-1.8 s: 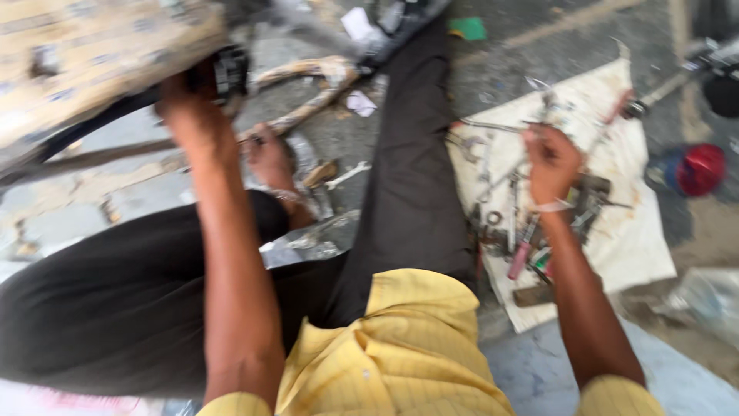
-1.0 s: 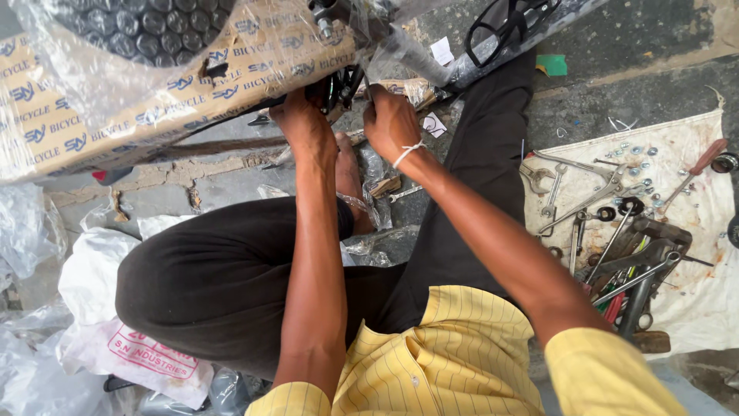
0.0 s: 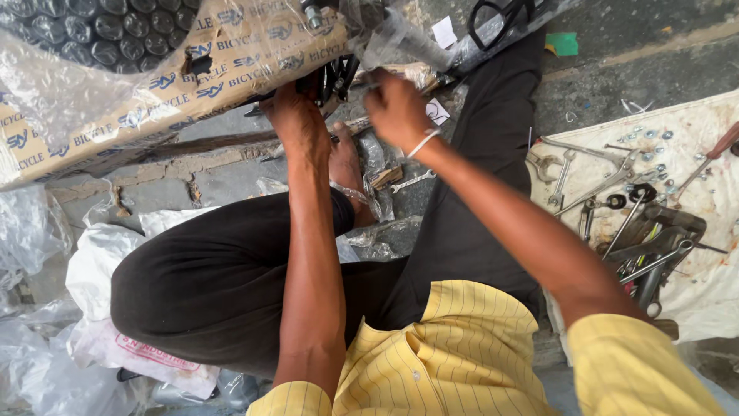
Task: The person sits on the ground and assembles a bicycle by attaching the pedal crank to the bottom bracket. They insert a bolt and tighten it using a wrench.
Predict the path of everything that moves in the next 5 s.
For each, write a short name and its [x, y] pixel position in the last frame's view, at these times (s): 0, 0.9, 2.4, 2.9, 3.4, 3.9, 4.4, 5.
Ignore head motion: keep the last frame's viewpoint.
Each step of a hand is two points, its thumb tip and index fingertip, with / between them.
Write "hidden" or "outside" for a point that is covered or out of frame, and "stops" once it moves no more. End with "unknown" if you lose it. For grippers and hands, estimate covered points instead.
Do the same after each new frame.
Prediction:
silver offset ring wrench: [383, 92] [410, 80] [367, 101] [378, 99] [391, 95] [395, 87] [407, 65] [404, 66]
left hand: [290, 69]/[290, 68] [288, 70]/[290, 68] [286, 72]/[286, 65] [284, 73]/[283, 70] [284, 68]/[283, 64] [282, 69]/[281, 59] [278, 72]/[275, 61] [285, 70]/[290, 65]
right hand: [373, 94]/[371, 91] [371, 71]/[371, 79] [364, 100]/[363, 96] [369, 96]/[370, 86] [377, 84]/[377, 83] [373, 70]/[376, 78] [364, 78]/[362, 81] [369, 77]/[366, 81]

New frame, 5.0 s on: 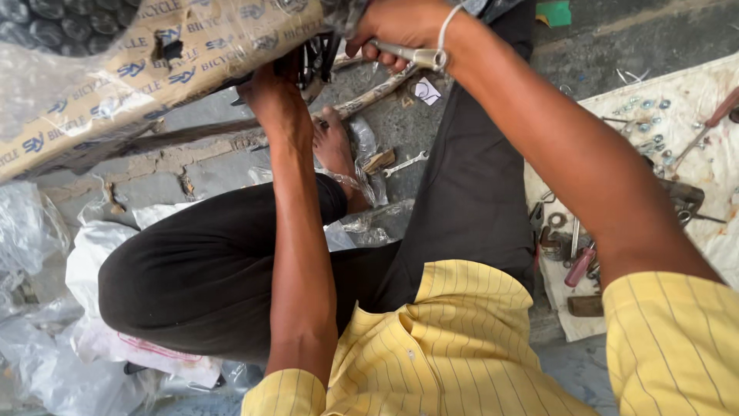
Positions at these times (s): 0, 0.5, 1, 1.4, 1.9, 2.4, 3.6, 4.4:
silver offset ring wrench: [395, 50] [377, 73] [356, 87] [362, 87] [380, 79] [389, 70] [381, 73] [355, 88]
left hand: [273, 61]/[277, 55] [267, 63]/[259, 50] [268, 60]/[268, 50] [268, 59]/[273, 60] [269, 63]/[262, 51] [278, 59]/[273, 48] [268, 62]/[258, 46] [269, 62]/[266, 50]
right hand: [359, 63]/[357, 67] [351, 68]/[349, 67] [349, 75]/[347, 62] [356, 85]/[355, 73] [361, 67]/[363, 64] [364, 48]/[371, 56] [362, 64]/[364, 66] [351, 83]/[348, 67]

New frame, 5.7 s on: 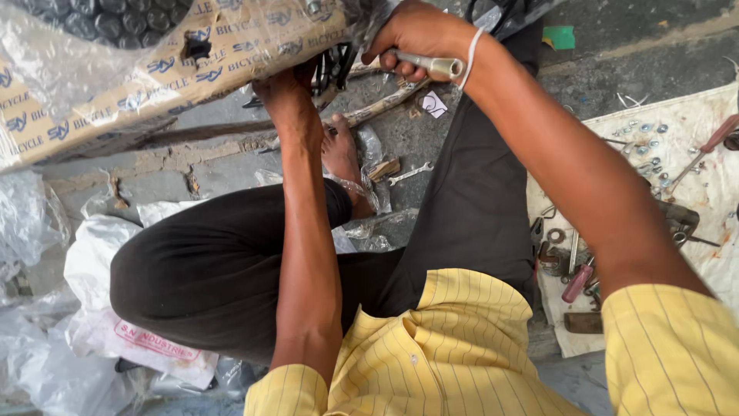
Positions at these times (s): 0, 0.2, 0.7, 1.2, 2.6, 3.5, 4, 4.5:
silver offset ring wrench: [409, 59] [391, 95] [397, 83] [396, 88] [361, 97] [397, 76] [404, 71] [394, 86]
wrapped bicycle frame with saddle and carrier: [349, 18] [350, 23] [342, 29] [341, 28] [339, 29] [337, 28] [340, 31] [342, 38]
left hand: [280, 65]/[264, 56] [278, 61]/[260, 59] [273, 60]/[273, 47] [275, 57]/[277, 44] [277, 60]/[283, 50] [278, 58]/[282, 50] [277, 63]/[277, 55] [282, 71]/[277, 60]
right hand: [370, 69]/[370, 72] [377, 84]/[377, 75] [379, 67]/[379, 74] [368, 68]/[367, 76] [363, 93]/[360, 71] [376, 64]/[375, 69] [365, 71]/[371, 78] [362, 80]/[366, 84]

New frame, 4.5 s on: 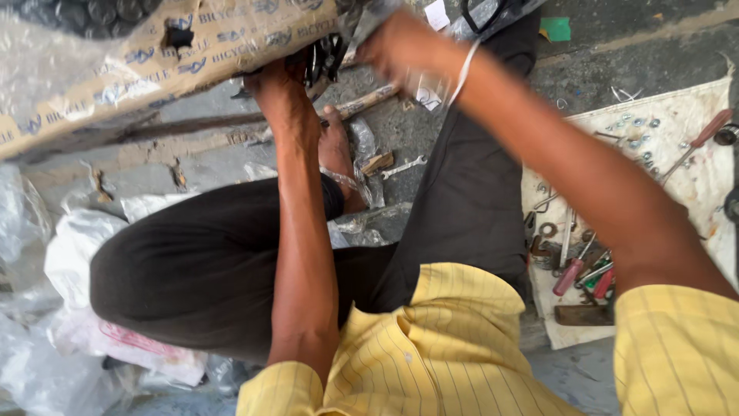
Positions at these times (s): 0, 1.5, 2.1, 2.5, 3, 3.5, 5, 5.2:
silver offset ring wrench: [395, 65] [385, 101] [411, 69] [400, 91] [385, 108] [402, 68] [408, 81] [378, 100]
wrapped bicycle frame with saddle and carrier: [341, 9] [354, 18] [354, 22] [355, 25] [358, 24] [357, 52] [362, 27] [357, 18]
left hand: [275, 45]/[270, 32] [282, 47]/[283, 51] [282, 51]/[282, 56] [286, 51]/[288, 56] [288, 52]/[290, 57] [295, 73]/[289, 68] [305, 65]/[298, 65] [297, 59]/[286, 59]
right hand: [361, 58]/[365, 62] [389, 120]/[382, 106] [391, 78]/[388, 78] [410, 111]/[403, 99] [385, 134]/[381, 109] [406, 90]/[404, 88] [412, 97]/[409, 98] [385, 123]/[380, 112]

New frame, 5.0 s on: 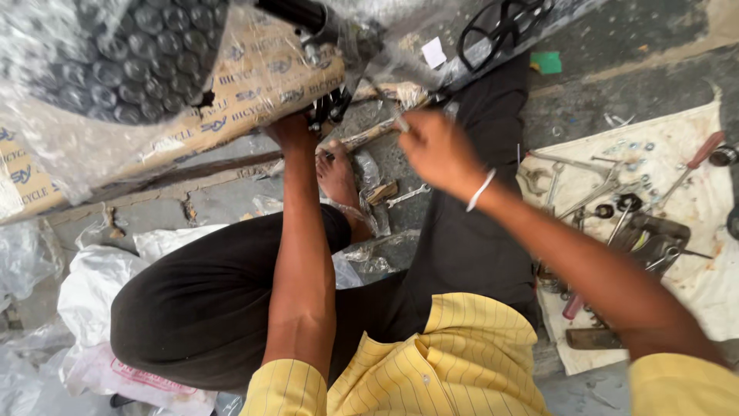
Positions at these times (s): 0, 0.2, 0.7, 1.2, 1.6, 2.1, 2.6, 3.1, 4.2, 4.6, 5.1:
silver offset ring wrench: [395, 116] [367, 134] [397, 106] [379, 135] [394, 112] [382, 133] [387, 118] [412, 120] [401, 102] [376, 141] [385, 130]
wrapped bicycle frame with saddle and carrier: [350, 60] [344, 51] [341, 50] [344, 67] [351, 80] [353, 56] [353, 56] [370, 67] [358, 61] [360, 62] [375, 69]
left hand: [296, 97]/[289, 97] [288, 92]/[278, 92] [283, 91]/[270, 92] [284, 97]/[276, 97] [294, 105]/[292, 105] [289, 94]/[277, 97] [290, 93]/[290, 94] [296, 103]/[293, 99] [287, 100]/[287, 97] [288, 97]/[287, 95] [327, 126]/[307, 105]
right hand: [399, 130]/[397, 131] [375, 155]/[369, 144] [400, 121]/[405, 123] [377, 148]/[366, 136] [405, 121]/[391, 100] [389, 150]/[380, 124] [395, 127]/[380, 109] [417, 142]/[411, 115] [419, 117]/[405, 99] [376, 154]/[375, 124] [396, 148]/[380, 116]

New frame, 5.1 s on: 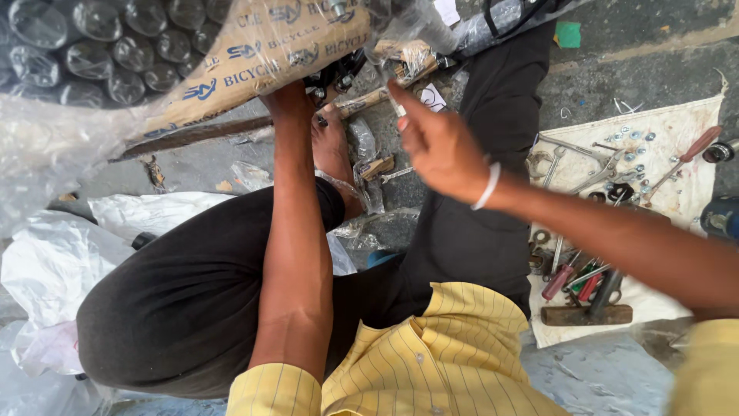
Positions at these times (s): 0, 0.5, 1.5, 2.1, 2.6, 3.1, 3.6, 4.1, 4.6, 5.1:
silver offset ring wrench: [395, 102] [422, 87] [441, 71] [387, 104] [405, 93] [427, 77] hidden hidden hidden hidden
small open-ended spanner: [398, 173] [398, 173] [398, 173] [398, 173] [398, 173] [398, 173] [417, 164] [406, 172] [659, 157] [597, 240]
wrapped bicycle frame with saddle and carrier: [372, 18] [366, 12] [382, 14] outside [369, 7] [367, 6] outside outside outside outside
left hand: [314, 84]/[291, 56] [289, 54]/[276, 49] [297, 58]/[280, 47] [273, 40]/[264, 36] [273, 51]/[270, 47] [266, 48]/[270, 44] [266, 36]/[269, 36] [262, 40]/[270, 44] [228, 75]/[227, 68] [205, 83]/[205, 59]
right hand: [406, 123]/[389, 84] [431, 107]/[420, 92] [437, 78]/[415, 48] [394, 124]/[386, 91] [412, 107]/[390, 68] [441, 114]/[444, 117] [406, 167]/[407, 162] [410, 174]/[410, 168] [642, 157]/[634, 139] [589, 237]/[589, 247]

